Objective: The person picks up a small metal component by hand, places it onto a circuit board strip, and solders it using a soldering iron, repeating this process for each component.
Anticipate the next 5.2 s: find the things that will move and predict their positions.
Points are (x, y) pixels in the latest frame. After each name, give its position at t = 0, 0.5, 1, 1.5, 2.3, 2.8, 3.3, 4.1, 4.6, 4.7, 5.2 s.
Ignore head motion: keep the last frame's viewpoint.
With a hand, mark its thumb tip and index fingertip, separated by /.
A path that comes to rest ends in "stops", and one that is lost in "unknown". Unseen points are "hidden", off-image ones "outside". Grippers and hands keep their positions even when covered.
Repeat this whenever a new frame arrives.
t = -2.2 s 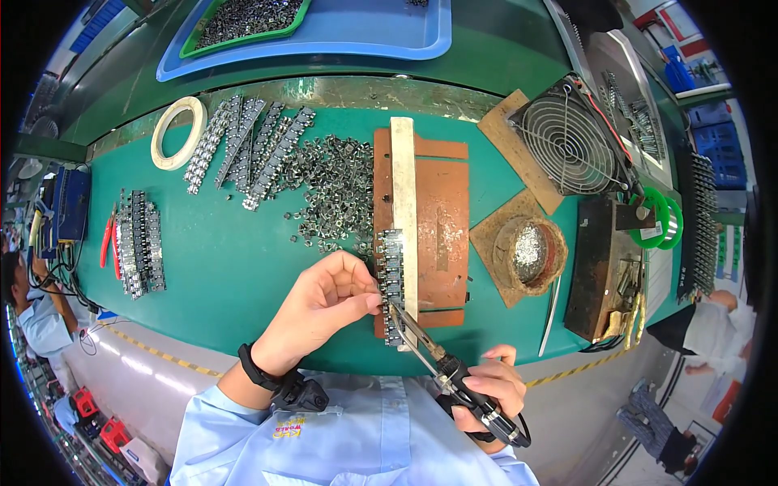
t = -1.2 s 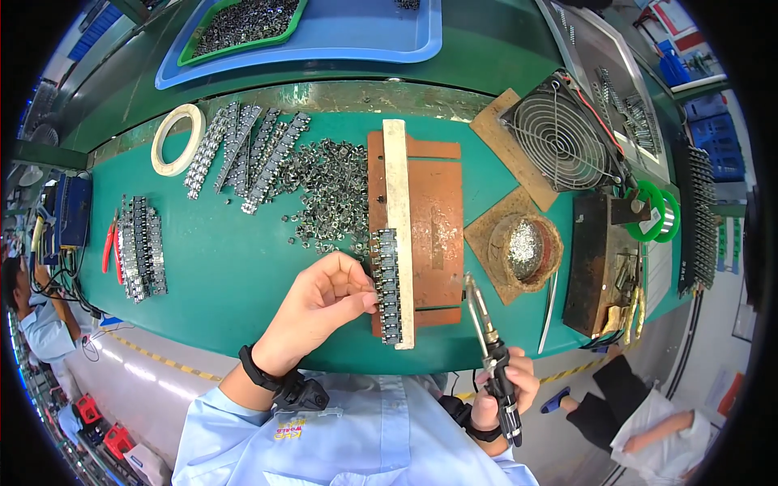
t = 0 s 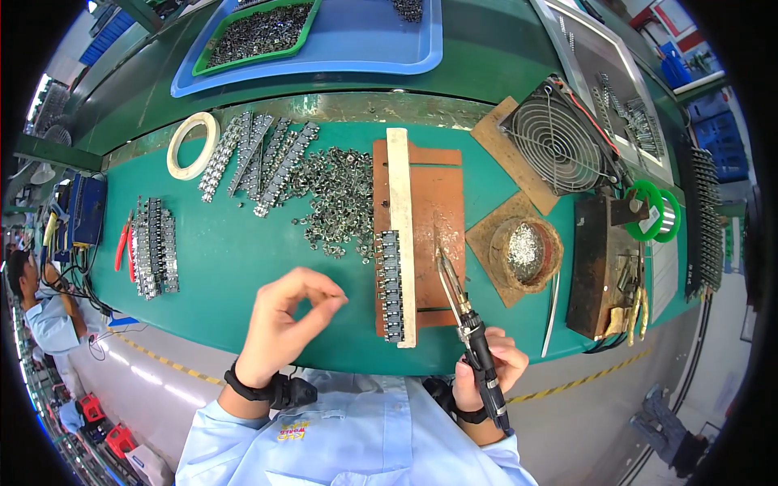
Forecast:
black soldering iron: (473, 334) (472, 331) (471, 331) (469, 332) (448, 377) (445, 375) (454, 375) (447, 377) (475, 331) (474, 327) (475, 325)
small metal component: (345, 300) (373, 307) (379, 307) stops
left hand: (330, 296)/(329, 291) (364, 311)/(368, 305) (375, 311)/(370, 302) (378, 311)/(373, 304) (377, 309)/(375, 307) (377, 310)/(375, 307) (378, 308)/(376, 305) (376, 309)/(375, 305) (373, 308)/(371, 303) (366, 304)/(364, 298) (328, 261)/(328, 258)
right hand: (455, 370)/(494, 347) (450, 358)/(487, 343) (447, 361)/(485, 343) (448, 362)/(484, 341) (436, 412)/(467, 382) (436, 407)/(463, 380) (440, 409)/(470, 381) (436, 415)/(466, 383) (459, 374)/(493, 341) (461, 369)/(493, 338) (461, 368)/(490, 340)

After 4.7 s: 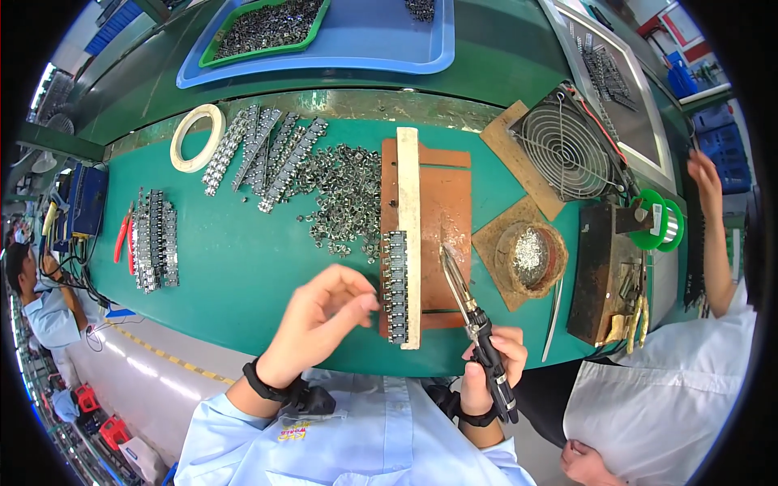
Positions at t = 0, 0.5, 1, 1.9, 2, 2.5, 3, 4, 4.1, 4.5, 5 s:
black soldering iron: (478, 328) (479, 326) (483, 326) (478, 319) (479, 323) (477, 327) (480, 336) (449, 381) (450, 381) (461, 381) (451, 384)
small metal component: hidden (342, 245) (352, 267) (372, 310) (374, 311) (388, 312) (387, 316) (388, 315) (390, 315) hidden hidden
left hand: (371, 302)/(369, 296) (334, 257)/(334, 254) (337, 264)/(334, 258) (364, 317)/(369, 310) (370, 316)/(371, 309) (383, 316)/(378, 313) stops
right hand: (464, 370)/(497, 340) (464, 369)/(493, 341) (473, 350)/(491, 332) (470, 347)/(495, 329) (465, 351)/(491, 331) (461, 358)/(489, 335) (466, 374)/(492, 346) (441, 417)/(467, 386) (442, 415)/(469, 387) (449, 423)/(477, 389) (442, 414)/(468, 389)

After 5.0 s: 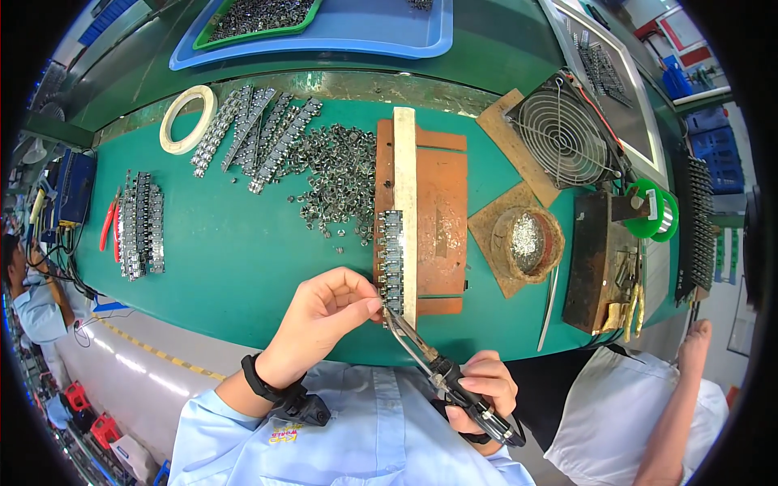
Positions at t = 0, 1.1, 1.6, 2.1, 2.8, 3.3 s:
black soldering iron: (447, 374) (478, 317) (475, 318) stops
small metal component: hidden hidden (337, 237) (366, 315) (377, 312) (380, 313)
right hand: (438, 406)/(465, 380) (475, 357)/(494, 322) (471, 357)/(492, 323) stops

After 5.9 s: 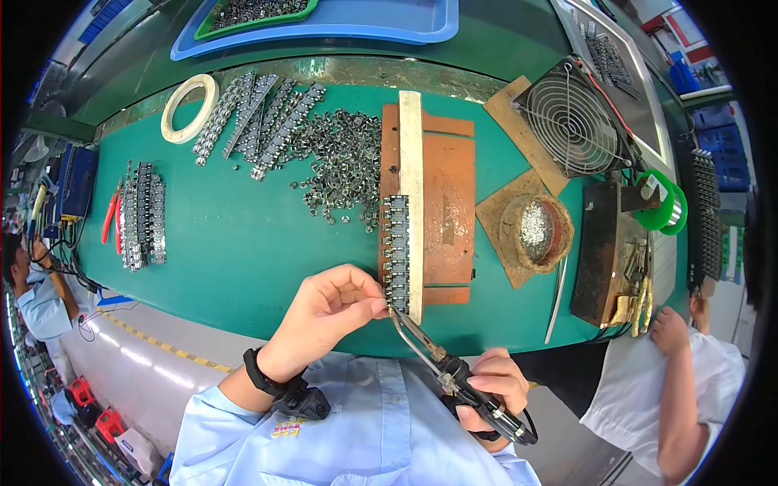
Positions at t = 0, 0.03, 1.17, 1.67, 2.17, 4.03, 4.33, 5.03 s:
black soldering iron: (455, 373) (455, 373) (485, 310) (482, 308) (481, 308) (454, 377) stops
small metal component: hidden hidden (338, 224) (368, 302) (384, 313) hidden (388, 314) (389, 313)
left hand: (378, 304)/(380, 299) (378, 304)/(380, 299) (340, 230)/(339, 217) (360, 302)/(361, 299) (378, 313)/(370, 306) unknown
right hand: (450, 415)/(477, 378) (452, 415)/(479, 378) (480, 348)/(502, 315) (473, 344)/(496, 316) (470, 346)/(494, 313) (447, 417)/(474, 384) stops

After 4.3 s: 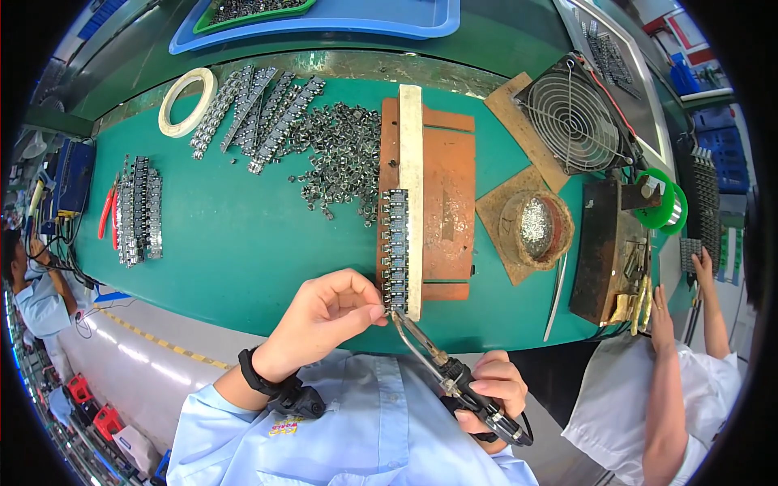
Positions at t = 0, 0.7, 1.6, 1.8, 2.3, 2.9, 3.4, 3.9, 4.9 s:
black soldering iron: (456, 375) (453, 377) (496, 319) (454, 297) (455, 295) (470, 300) (470, 294) (470, 295) (474, 307)
circuit board strip: (396, 252) (396, 252) (396, 252) (396, 251) (413, 254) (413, 239) (415, 233) (412, 237) (169, 215)
left hand: (377, 312)/(375, 309) (376, 310)/(376, 307) (376, 308)/(375, 302) (380, 315)/(379, 297) (400, 314)/(399, 298) (407, 299)/(402, 278) (409, 294)/(404, 273) (404, 301)/(401, 280) (175, 254)/(174, 242)
right hand: (447, 417)/(476, 383) (447, 417)/(474, 383) (464, 351)/(496, 332) (422, 325)/(438, 319) (416, 316)/(436, 317) (433, 318)/(451, 318) (436, 316)/(452, 316) (436, 317)/(451, 317) (443, 324)/(459, 320)

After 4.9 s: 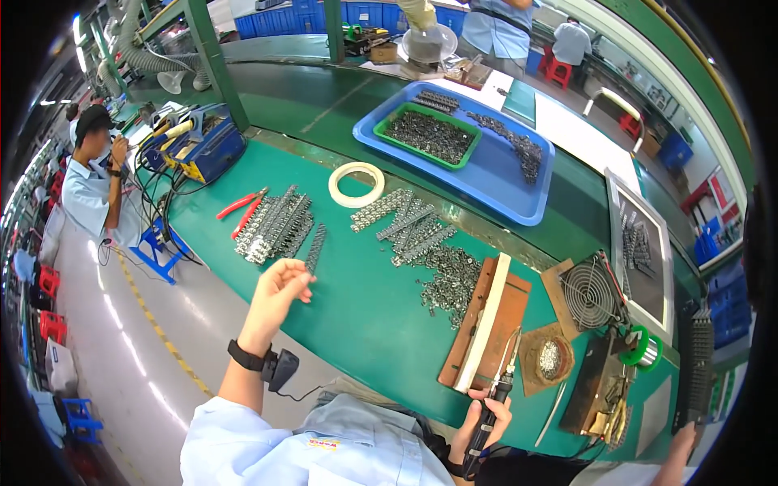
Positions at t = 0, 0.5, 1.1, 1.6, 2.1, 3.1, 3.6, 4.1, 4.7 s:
black soldering iron: (500, 395) (498, 390) (495, 390) (496, 391) (520, 364) (506, 363) stops
circuit board strip: (405, 222) (405, 222) (406, 217) (471, 270) (487, 363) (463, 343) (466, 344) (468, 344) (472, 341)
left hand: (307, 279)/(309, 271) (297, 286)/(298, 277) (394, 230)/(390, 220) (449, 284)/(448, 270) (465, 383)/(467, 369) (456, 347)/(450, 342) (459, 347)/(453, 345) (463, 347)/(455, 347) (461, 355)/(479, 327)
right hand: (475, 403)/(488, 401) (474, 402)/(486, 400) (469, 400)/(483, 400) (471, 401)/(485, 401) (476, 381)/(510, 374) (475, 380)/(495, 374) (474, 380)/(493, 373) (460, 378)/(489, 370) (459, 377)/(491, 369)

